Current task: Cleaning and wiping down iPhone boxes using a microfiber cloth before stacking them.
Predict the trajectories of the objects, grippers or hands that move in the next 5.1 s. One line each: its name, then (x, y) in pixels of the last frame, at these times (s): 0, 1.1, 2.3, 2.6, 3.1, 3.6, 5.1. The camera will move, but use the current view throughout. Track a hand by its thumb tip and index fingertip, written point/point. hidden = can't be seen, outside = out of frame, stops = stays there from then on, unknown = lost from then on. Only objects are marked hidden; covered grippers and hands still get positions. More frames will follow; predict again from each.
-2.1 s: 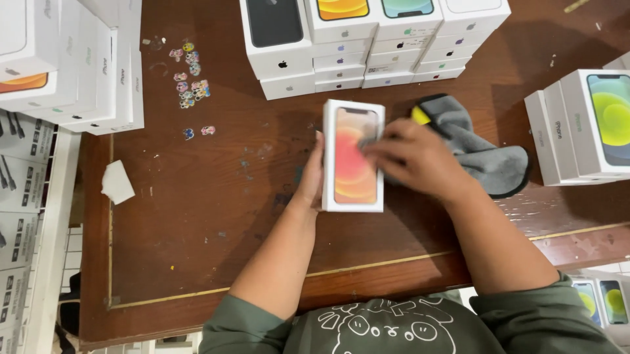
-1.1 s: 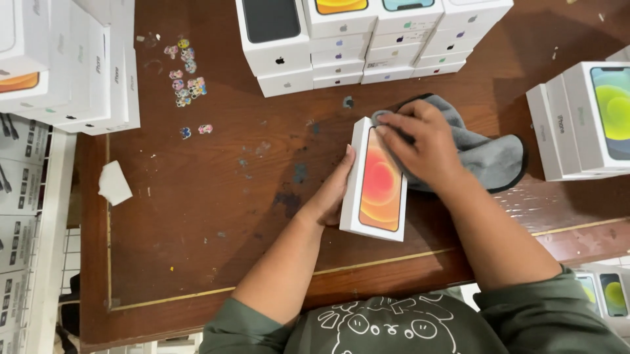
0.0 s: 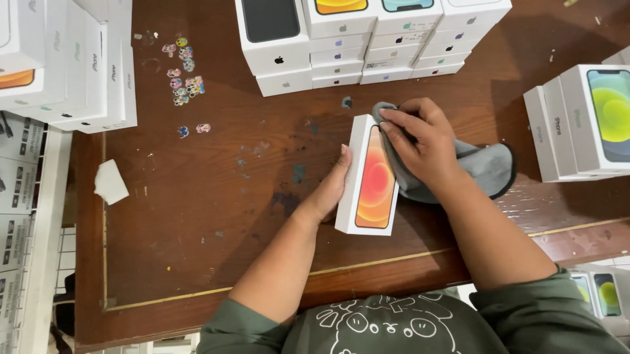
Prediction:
white iPhone box with red-orange screen picture: (368, 177) (340, 152) (351, 155) (361, 170) (365, 181) (361, 176) (353, 157)
gray and yellow microfiber cloth: (465, 167) (450, 162) (451, 161) (463, 159) (470, 163) (470, 162) (450, 168)
left hand: (358, 135)/(392, 169) (308, 121)/(355, 132) (327, 120)/(366, 137) (345, 128)/(384, 150) (364, 138)/(393, 172) (356, 134)/(383, 166) (330, 122)/(373, 142)
right hand: (386, 126)/(384, 113) (358, 172)/(355, 162) (348, 208)/(342, 201) (366, 169)/(360, 157) (379, 152)/(378, 140) (372, 155)/(374, 143) (359, 221)/(360, 215)

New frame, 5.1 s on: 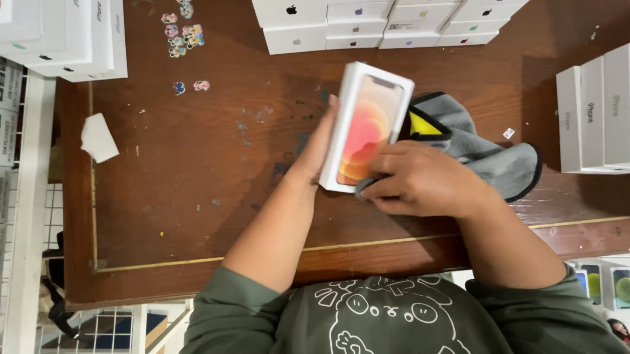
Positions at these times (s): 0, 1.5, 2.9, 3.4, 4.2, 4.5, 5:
white iPhone box with red-orange screen picture: (365, 129) (365, 127) (367, 139) (353, 120) (351, 121) (362, 140) (347, 112)
gray and yellow microfiber cloth: (472, 149) (467, 151) (478, 150) (471, 147) (472, 148) (467, 152) (493, 149)
left hand: (344, 87)/(388, 114) (347, 80)/(381, 117) (341, 97)/(388, 116) (323, 90)/(363, 103) (316, 90)/(355, 100) (339, 92)/(387, 115) (320, 80)/(365, 87)
right hand: (366, 199)/(367, 193) (348, 198)/(351, 192) (364, 156)/(363, 145) (357, 181)/(354, 173) (363, 178)/(361, 171) (417, 97)/(418, 83) (379, 179)/(379, 174)

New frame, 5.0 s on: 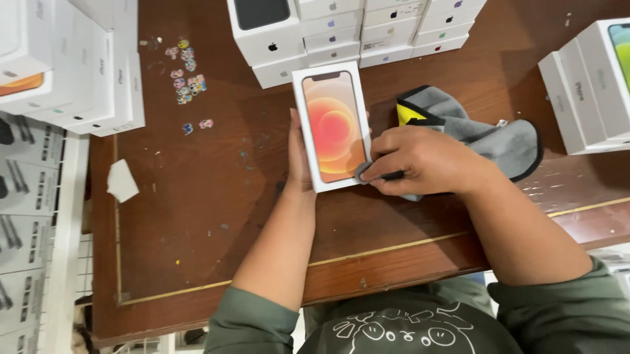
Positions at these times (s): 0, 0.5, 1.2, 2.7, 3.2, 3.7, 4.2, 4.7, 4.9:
white iPhone box with red-orange screen picture: (332, 126) (381, 163) (347, 137) (340, 144) (356, 161) (338, 137) (342, 135) (353, 158) (330, 131)
gray and yellow microfiber cloth: (472, 137) (479, 158) (482, 153) (476, 143) (473, 152) (462, 147) (470, 141) (470, 146) (460, 142)
left hand: (302, 101)/(345, 102) (361, 122)/(395, 141) (321, 126)/(344, 123) (325, 126)/(351, 119) (356, 142)/(357, 120) (329, 125)/(354, 124) (333, 117)/(360, 114) (352, 142)/(349, 118) (322, 122)/(331, 111)
right hand: (370, 183)/(369, 178) (387, 112)/(386, 100) (404, 109)/(404, 96) (360, 167)/(356, 148) (401, 104)/(396, 89) (356, 174)/(344, 161) (360, 171)/(354, 157) (398, 98)/(397, 83) (352, 168)/(345, 156)

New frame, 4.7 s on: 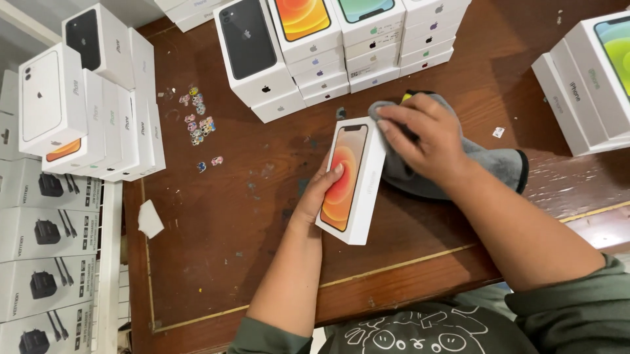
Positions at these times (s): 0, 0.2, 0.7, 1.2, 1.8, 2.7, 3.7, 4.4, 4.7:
white iPhone box with red-orange screen picture: (351, 181) (328, 157) (353, 181) (282, 137) (349, 145) (349, 141) (361, 143) (361, 139) (345, 131)
gray and yellow microfiber cloth: (457, 163) (446, 161) (453, 166) (426, 171) (450, 166) (453, 166) (442, 162) (443, 156) (442, 146)
left hand: (348, 166)/(345, 142) (319, 150)/(328, 137) (350, 168)/(342, 138) (311, 154)/(259, 144) (349, 172)/(344, 148) (349, 171)/(344, 143) (355, 169)/(356, 139) (357, 175)/(334, 141) (344, 163)/(325, 140)
right hand: (382, 124)/(378, 111) (345, 195)/(337, 184) (388, 118)/(386, 104) (387, 145)/(382, 127) (378, 188)/(369, 172) (371, 177)/(363, 163) (400, 109)/(408, 74) (412, 111)/(431, 54) (435, 84)/(440, 62)

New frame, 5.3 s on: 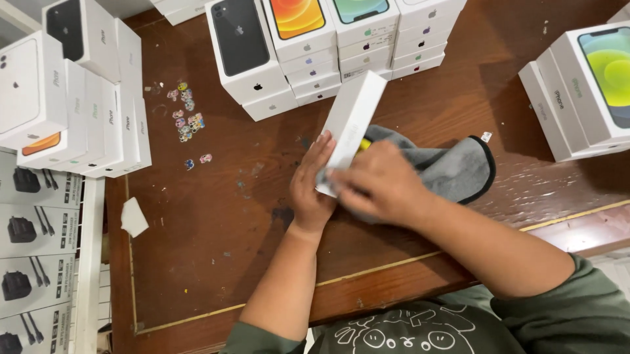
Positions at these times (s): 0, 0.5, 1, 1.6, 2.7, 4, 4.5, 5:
white iPhone box with red-orange screen picture: (350, 131) (353, 135) (362, 142) (356, 137) (358, 136) (318, 149) (323, 155) (325, 156)
gray and yellow microfiber cloth: (433, 171) (437, 164) (426, 162) (428, 173) (436, 157) (431, 171) (423, 181) (420, 180)
left hand: (341, 167)/(334, 141) (341, 165)/(337, 140) (352, 175)/(351, 150) (352, 171)/(340, 146) (345, 167)/(342, 144) (329, 160)/(324, 135) (332, 165)/(338, 142) (333, 165)/(339, 142)
right hand: (337, 191)/(328, 178) (339, 174)/(340, 166) (402, 98)/(405, 81) (367, 142)/(370, 126) (395, 124)/(406, 84) (340, 179)/(341, 171) (369, 148)/(369, 130) (377, 139)/(375, 121)

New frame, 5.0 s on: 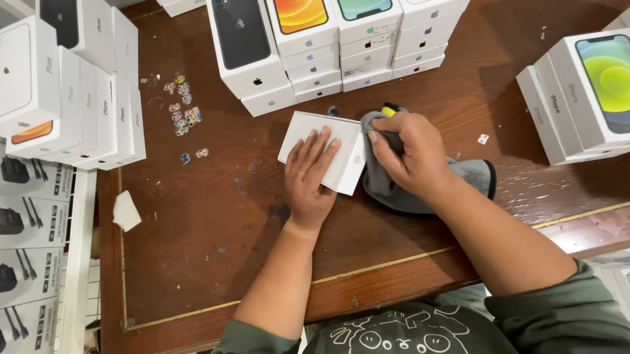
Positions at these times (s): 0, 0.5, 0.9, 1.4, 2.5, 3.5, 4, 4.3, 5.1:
white iPhone box with red-orange screen picture: (325, 152) (322, 148) (322, 148) (326, 152) (354, 162) (349, 127) (340, 122) (363, 135) (368, 138)
gray and yellow microfiber cloth: (419, 179) (429, 172) (429, 172) (420, 179) (422, 188) (427, 152) (441, 160) (427, 154) (431, 151)
left hand: (332, 162)/(339, 139) (337, 160)/(331, 135) (335, 162)/(330, 135) (333, 161)/(339, 139) (376, 183)/(316, 143) (337, 166)/(334, 136) (336, 162)/(327, 129) (350, 173)/(356, 144) (360, 174)/(359, 147)
right hand: (377, 138)/(375, 119) (343, 182)/(348, 180) (341, 190)/(342, 182) (372, 142)/(372, 123) (365, 174)/(360, 137) (421, 85)/(424, 70) (337, 176)/(335, 166) (406, 90)/(408, 78) (410, 88)/(412, 80)

